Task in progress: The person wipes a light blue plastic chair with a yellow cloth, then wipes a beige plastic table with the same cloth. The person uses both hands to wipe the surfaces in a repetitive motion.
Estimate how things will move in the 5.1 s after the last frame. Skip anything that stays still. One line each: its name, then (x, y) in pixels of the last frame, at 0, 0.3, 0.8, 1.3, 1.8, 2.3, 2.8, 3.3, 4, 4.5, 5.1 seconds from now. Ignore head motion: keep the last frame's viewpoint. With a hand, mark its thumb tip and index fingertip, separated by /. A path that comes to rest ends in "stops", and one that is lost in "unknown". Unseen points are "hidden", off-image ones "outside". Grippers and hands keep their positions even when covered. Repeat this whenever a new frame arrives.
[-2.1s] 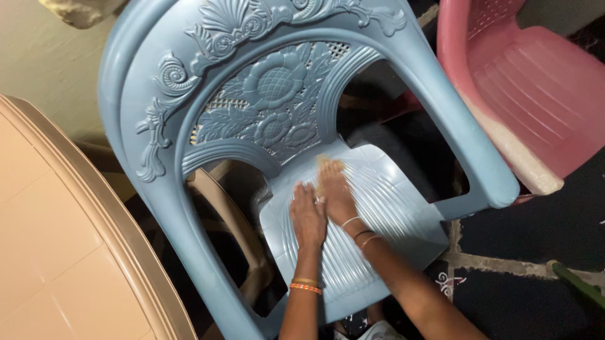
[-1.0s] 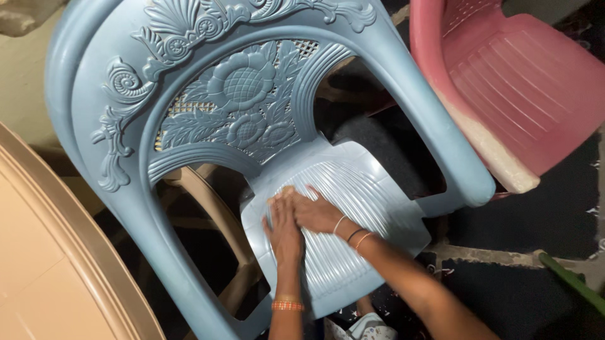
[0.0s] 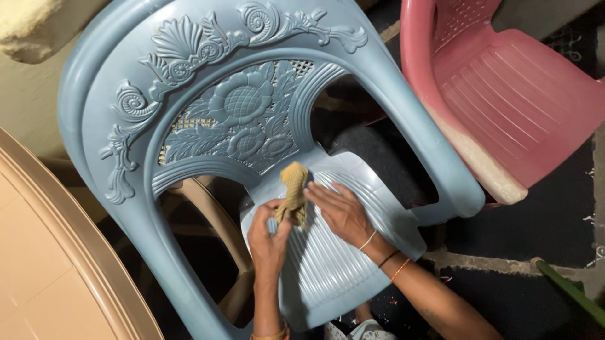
yellow checked cloth: (293, 194) (283, 217) (289, 193) (301, 204) (333, 178) (278, 218) (386, 192) (275, 304) (160, 243) (166, 263) (114, 162)
left hand: (289, 214)/(280, 217) (288, 239)/(282, 242) (259, 219)/(261, 203) (293, 238)/(285, 210) (289, 232)/(269, 216) (255, 237)/(247, 231) (283, 232)/(252, 227) (146, 301)/(143, 280) (139, 316)/(141, 278) (202, 298)/(145, 303) (208, 297)/(160, 292)
right hand: (322, 207)/(310, 190) (310, 230)/(299, 210) (318, 194)/(312, 188) (296, 220)/(289, 198) (317, 190)/(316, 164) (270, 239)/(257, 215) (377, 204)/(374, 181) (286, 291)/(274, 288) (151, 288)/(129, 255) (185, 308)/(150, 283) (127, 177)/(66, 153)

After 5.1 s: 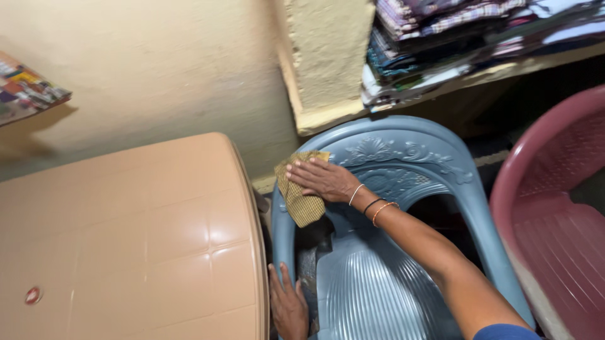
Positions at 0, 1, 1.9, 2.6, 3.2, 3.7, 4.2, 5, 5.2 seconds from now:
yellow checked cloth: (302, 185) (445, 197) (373, 300) outside (229, 247) (206, 170) (178, 153) (148, 165) (194, 153)
left hand: (300, 282)/(280, 263) (293, 277)/(277, 258) (344, 311)/(342, 294) outside outside (96, 305)/(79, 294) (104, 299)/(84, 283) (106, 310)/(88, 296) (111, 308)/(91, 295)
right hand: (302, 194)/(288, 173) (454, 205)/(472, 193) (394, 312)/(388, 292) outside/(205, 312) (195, 257)/(206, 222) (173, 179)/(186, 149) (151, 160)/(155, 138) (116, 176)/(125, 149) (163, 155)/(176, 131)

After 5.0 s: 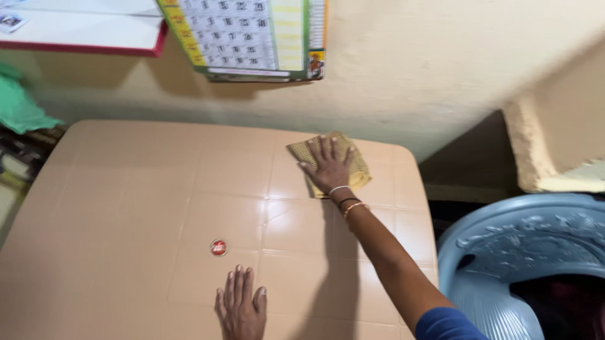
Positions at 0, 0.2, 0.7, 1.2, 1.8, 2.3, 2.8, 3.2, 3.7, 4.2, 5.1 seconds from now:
yellow checked cloth: (330, 164) (377, 170) (402, 247) outside outside outside (378, 276) (352, 169) (185, 163) (283, 181) (251, 214)
left hand: (262, 289)/(247, 269) (260, 287)/(244, 267) (260, 284)/(248, 263) (222, 316)/(218, 286) (193, 326)/(201, 310) (193, 332)/(195, 315) (207, 269)/(198, 248) (218, 249)/(206, 227) (220, 246)/(206, 226) (214, 251)/(203, 230) (207, 324)/(198, 298)
right hand: (300, 164)/(310, 140) (349, 161)/(362, 142) (377, 234)/(395, 215) outside/(387, 331) outside/(214, 320) (345, 330)/(374, 301) (348, 264)/(366, 239) (324, 160)/(340, 142) (159, 174)/(158, 150) (259, 185)/(267, 161) (225, 213)/(238, 188)

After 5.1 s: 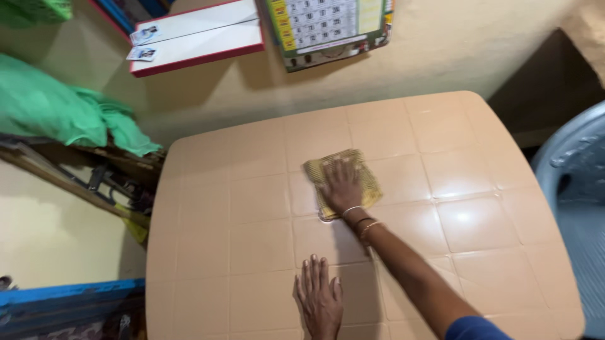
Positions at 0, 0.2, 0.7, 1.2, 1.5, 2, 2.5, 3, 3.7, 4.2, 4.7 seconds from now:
yellow checked cloth: (341, 182) (283, 218) (424, 181) (413, 230) (312, 275) (463, 267) (455, 309) (325, 301) (283, 187) (244, 153) (191, 269)
left hand: (338, 280)/(322, 260) (338, 281)/(322, 260) (339, 284)/(324, 262) (341, 283)/(319, 263) (328, 306)/(301, 285) (316, 299)/(299, 283) (321, 299)/(302, 284) (291, 284)/(282, 274) (286, 248)/(270, 236) (290, 241)/(273, 233) (295, 243)/(278, 233)
right hand: (318, 186)/(323, 163) (265, 234)/(261, 209) (405, 180)/(412, 157) (387, 228)/(398, 203) (303, 296)/(291, 268) (444, 268)/(444, 240) (429, 315)/(433, 285) (303, 318)/(297, 287) (263, 198)/(262, 177) (222, 163)/(220, 144) (182, 289)/(164, 283)

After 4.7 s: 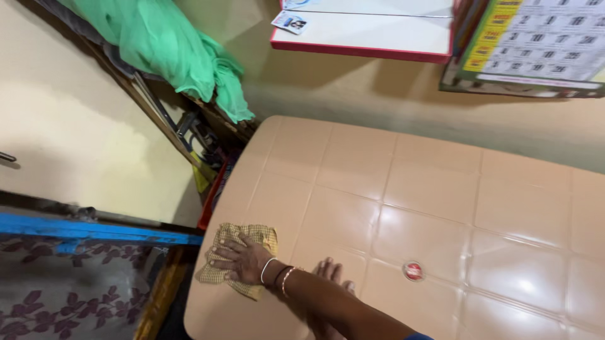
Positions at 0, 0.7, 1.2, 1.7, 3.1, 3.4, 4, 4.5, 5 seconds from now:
yellow checked cloth: (238, 258) outside (501, 265) (258, 262) outside (308, 305) (254, 329) outside outside
left hand: (351, 282)/(337, 263) (335, 299)/(323, 279) (298, 329)/(283, 305) outside/(262, 322) outside/(273, 330) outside/(269, 326) outside outside outside
right hand: (224, 276)/(210, 260) (582, 290)/outside (475, 249)/(498, 230) (237, 279)/(232, 249) outside (284, 317)/(284, 283) outside outside outside

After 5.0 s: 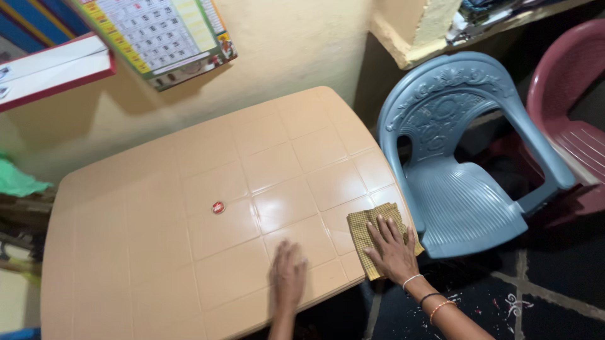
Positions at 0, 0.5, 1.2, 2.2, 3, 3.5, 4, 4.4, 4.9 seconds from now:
yellow checked cloth: (383, 240) (366, 201) (337, 120) (169, 176) (284, 138) (172, 188) (198, 191) (191, 194) (232, 158)
left hand: (304, 261)/(295, 246) (214, 240)/(196, 225) (212, 231)/(194, 214) (217, 230)/(201, 214) (210, 226)/(194, 212) (209, 225)/(196, 215) (225, 238)/(199, 227) (201, 223)/(180, 214) (189, 222)/(175, 212)
right hand: (367, 250)/(371, 224) (340, 200)/(349, 178) (314, 117)/(325, 102) (149, 190)/(151, 173) (262, 138)/(275, 122) (155, 209)/(154, 189) (176, 209)/(178, 186) (180, 209)/(166, 191) (210, 171)/(218, 149)

